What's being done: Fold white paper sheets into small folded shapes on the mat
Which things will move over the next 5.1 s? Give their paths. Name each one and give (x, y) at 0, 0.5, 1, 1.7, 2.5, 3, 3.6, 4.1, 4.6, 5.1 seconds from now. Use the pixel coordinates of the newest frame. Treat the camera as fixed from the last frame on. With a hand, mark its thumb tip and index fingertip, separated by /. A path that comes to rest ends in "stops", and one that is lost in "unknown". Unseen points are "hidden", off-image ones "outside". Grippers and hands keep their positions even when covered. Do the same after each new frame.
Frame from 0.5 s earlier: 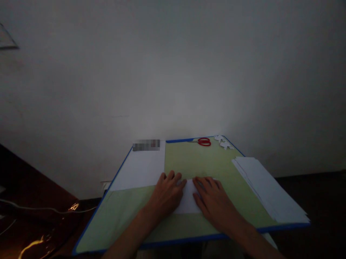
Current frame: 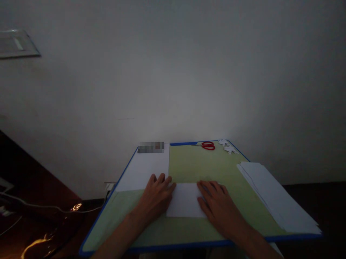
folded white paper sheet: (195, 199) (195, 199) (197, 197) (192, 186) (177, 178) (183, 181) (185, 181) (194, 172) (194, 167) (195, 172)
left hand: (170, 191)/(175, 186) (171, 190)/(171, 188) (189, 188)/(188, 182) (183, 173)/(185, 173) (171, 168)/(173, 168) (178, 169)/(179, 170) (178, 169)/(180, 169) (170, 167)/(171, 167) (173, 156)/(173, 153) (178, 161)/(179, 161)
right hand: (201, 198)/(196, 185) (201, 198)/(196, 186) (198, 188)/(193, 178) (190, 173)/(188, 172) (209, 164)/(208, 165) (193, 166)/(191, 168) (190, 167)/(190, 168) (199, 158)/(198, 161) (203, 156)/(201, 157) (198, 163)/(197, 161)

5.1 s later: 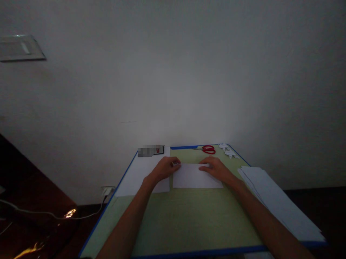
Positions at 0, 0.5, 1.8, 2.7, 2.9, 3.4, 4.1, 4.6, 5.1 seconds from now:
folded white paper sheet: (197, 176) (193, 174) (195, 182) (189, 177) (187, 176) (196, 180) (191, 188) (189, 187) (198, 169)
left hand: (180, 165)/(181, 164) (183, 162)/(180, 163) (183, 171)/(184, 172) (175, 168)/(176, 171) (173, 166)/(175, 168) (181, 172)/(180, 172) (184, 175)/(183, 177) (180, 177)/(182, 178) (174, 170)/(173, 172)
right hand: (200, 167)/(199, 165) (196, 165)/(196, 165) (187, 171)/(186, 171) (206, 165)/(204, 166) (212, 161)/(211, 162) (203, 157)/(203, 158) (195, 169)/(195, 169) (193, 165)/(193, 168) (204, 157)/(204, 158)

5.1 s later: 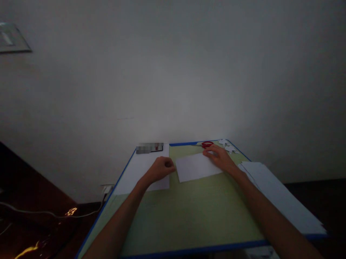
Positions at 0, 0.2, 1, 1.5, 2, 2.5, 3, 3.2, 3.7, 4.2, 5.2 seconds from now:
folded white paper sheet: (198, 165) (194, 172) (189, 165) (192, 165) (193, 170) (183, 154) (184, 159) stops
left hand: (173, 167)/(173, 169) (176, 161)/(174, 161) (183, 159)/(179, 163) (185, 162)/(181, 161) (183, 159)/(184, 160) (179, 157)/(175, 151) (183, 157)/(179, 151) (183, 158)/(179, 153) (183, 158)/(178, 154) (182, 155)/(179, 153) (173, 150)/(177, 157)
right hand: (204, 153)/(203, 154) (200, 155)/(199, 156) (192, 158)/(193, 148) (192, 159)/(192, 154) (194, 161)/(190, 155) (192, 153)/(190, 149) (191, 156)/(187, 153) (191, 156)/(189, 145) stops

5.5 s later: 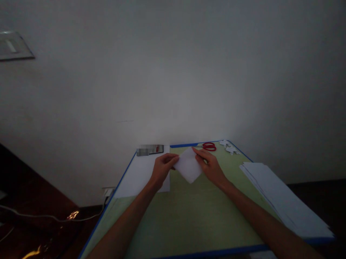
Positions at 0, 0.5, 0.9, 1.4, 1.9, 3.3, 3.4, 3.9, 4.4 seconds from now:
folded white paper sheet: (189, 165) (187, 176) (187, 168) (188, 171) (190, 173) (187, 170) stops
right hand: (196, 156)/(190, 148) (190, 163)/(182, 158) (192, 158)/(191, 154) (191, 160)/(190, 148) (190, 161)/(187, 154) (190, 161)/(188, 158) (190, 161)/(188, 158) (190, 161)/(188, 158) (190, 159)/(191, 158)

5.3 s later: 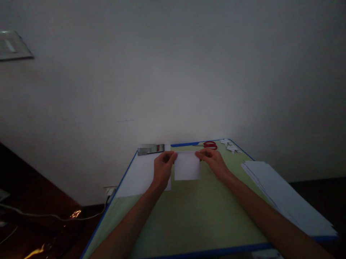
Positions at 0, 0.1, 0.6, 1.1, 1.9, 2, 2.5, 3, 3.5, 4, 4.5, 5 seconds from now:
folded white paper sheet: (187, 165) (188, 166) (186, 165) (189, 164) (195, 162) (196, 163) (195, 188) (189, 182) (186, 174) (189, 171) (195, 173) (194, 188)
left hand: (178, 154)/(176, 155) (178, 153)/(176, 155) (176, 153)/(174, 155) (177, 154)/(176, 156) (180, 158)/(178, 159) (180, 158)/(179, 161) (192, 167)/(188, 169) (187, 162)/(183, 167) (181, 159)/(178, 163) (181, 157)/(179, 163) (186, 161)/(184, 165) (188, 170)/(187, 171)
right hand: (195, 153)/(198, 156) (196, 153)/(198, 155) (192, 156)/(193, 163) (196, 152)/(196, 159) (198, 150)/(198, 152) (198, 151)/(198, 153) (190, 171)/(191, 174) (192, 166)/(194, 172) (196, 162)/(199, 166) (197, 155)/(197, 159) (195, 157)/(196, 159) (188, 168)/(189, 169)

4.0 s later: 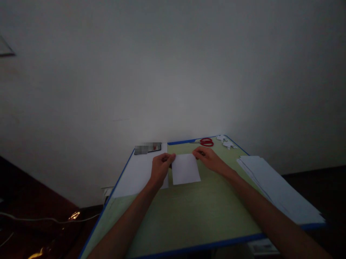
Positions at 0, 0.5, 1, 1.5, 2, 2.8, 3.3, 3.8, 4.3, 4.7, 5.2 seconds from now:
folded white paper sheet: (185, 168) (192, 171) (190, 185) (194, 180) (199, 160) (191, 175) (190, 176) (192, 180) (187, 174) (186, 170) (186, 181)
left hand: (177, 155)/(175, 161) (182, 159)/(180, 164) (184, 167)/(183, 169) (181, 170)/(180, 172) (177, 163)/(176, 165) (185, 163)/(185, 165) (183, 165)/(184, 166) (185, 167)/(187, 171) (179, 162)/(180, 166) (178, 160)/(178, 164) (182, 164)/(183, 165)
right hand: (193, 153)/(193, 157) (191, 155)/(192, 156) (184, 165)/(186, 167) (190, 162)/(190, 162) (199, 147)/(200, 149) (187, 162)/(185, 163) (189, 163)/(185, 162) (189, 166)/(188, 167) (198, 161)/(197, 161) (193, 156)/(191, 155) (187, 163)/(186, 164)

